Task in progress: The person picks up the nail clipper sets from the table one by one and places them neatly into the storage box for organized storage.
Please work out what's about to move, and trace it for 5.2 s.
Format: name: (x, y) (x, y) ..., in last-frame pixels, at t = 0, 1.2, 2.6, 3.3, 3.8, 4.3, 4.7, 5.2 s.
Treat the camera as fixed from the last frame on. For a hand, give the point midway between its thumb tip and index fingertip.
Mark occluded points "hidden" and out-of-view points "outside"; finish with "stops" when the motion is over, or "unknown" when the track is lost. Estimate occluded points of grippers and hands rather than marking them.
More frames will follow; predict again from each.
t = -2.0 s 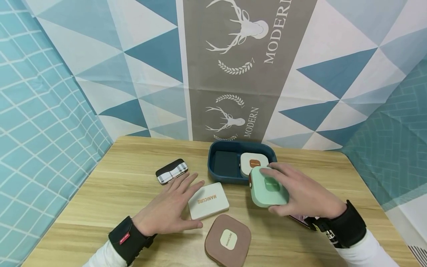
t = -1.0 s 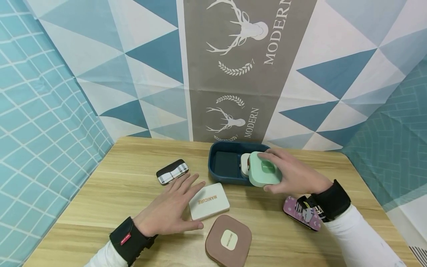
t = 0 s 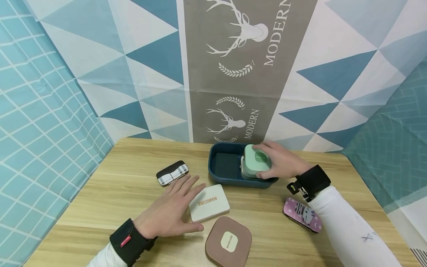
right hand: (252, 161) (249, 162) (251, 164) (251, 164) (252, 163) (253, 162) (254, 164) (259, 167)

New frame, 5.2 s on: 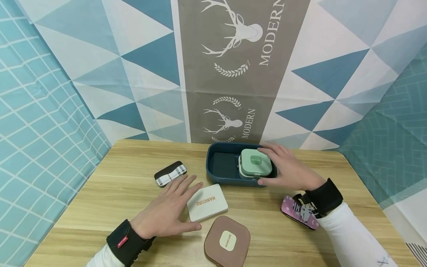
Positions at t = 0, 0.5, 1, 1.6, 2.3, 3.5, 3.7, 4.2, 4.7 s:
right hand: (256, 166) (259, 170) (265, 180) (266, 193) unknown

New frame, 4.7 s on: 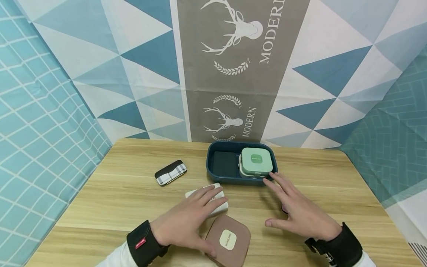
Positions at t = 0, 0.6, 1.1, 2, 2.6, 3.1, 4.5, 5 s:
brown square case with cream label: (228, 240) (228, 240) (228, 240) (230, 242) (228, 233) (222, 212) (223, 168) (225, 159)
left hand: (220, 228) (229, 241) (233, 245) (235, 249) (232, 239) (224, 215) (224, 169) (226, 160)

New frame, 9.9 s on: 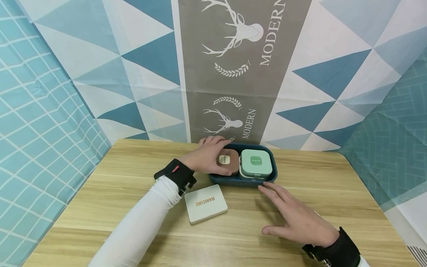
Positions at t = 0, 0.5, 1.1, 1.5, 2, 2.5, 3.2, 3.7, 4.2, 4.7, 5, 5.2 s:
left hand: (228, 157) (225, 160) (222, 169) (218, 176) (217, 189) (215, 204) (213, 216) unknown

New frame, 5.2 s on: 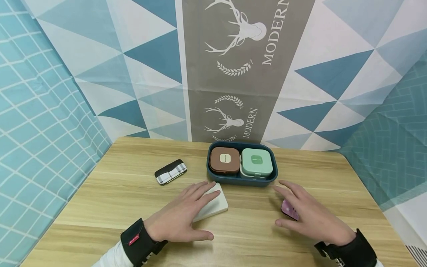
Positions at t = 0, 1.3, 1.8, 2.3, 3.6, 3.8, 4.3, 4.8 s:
pink cartoon-print case: (290, 210) (290, 210) (298, 211) (297, 211) (293, 187) (289, 181) (281, 169) (272, 159)
right hand: (272, 206) (291, 214) (292, 216) (292, 215) (290, 189) (287, 182) (277, 170) (268, 160)

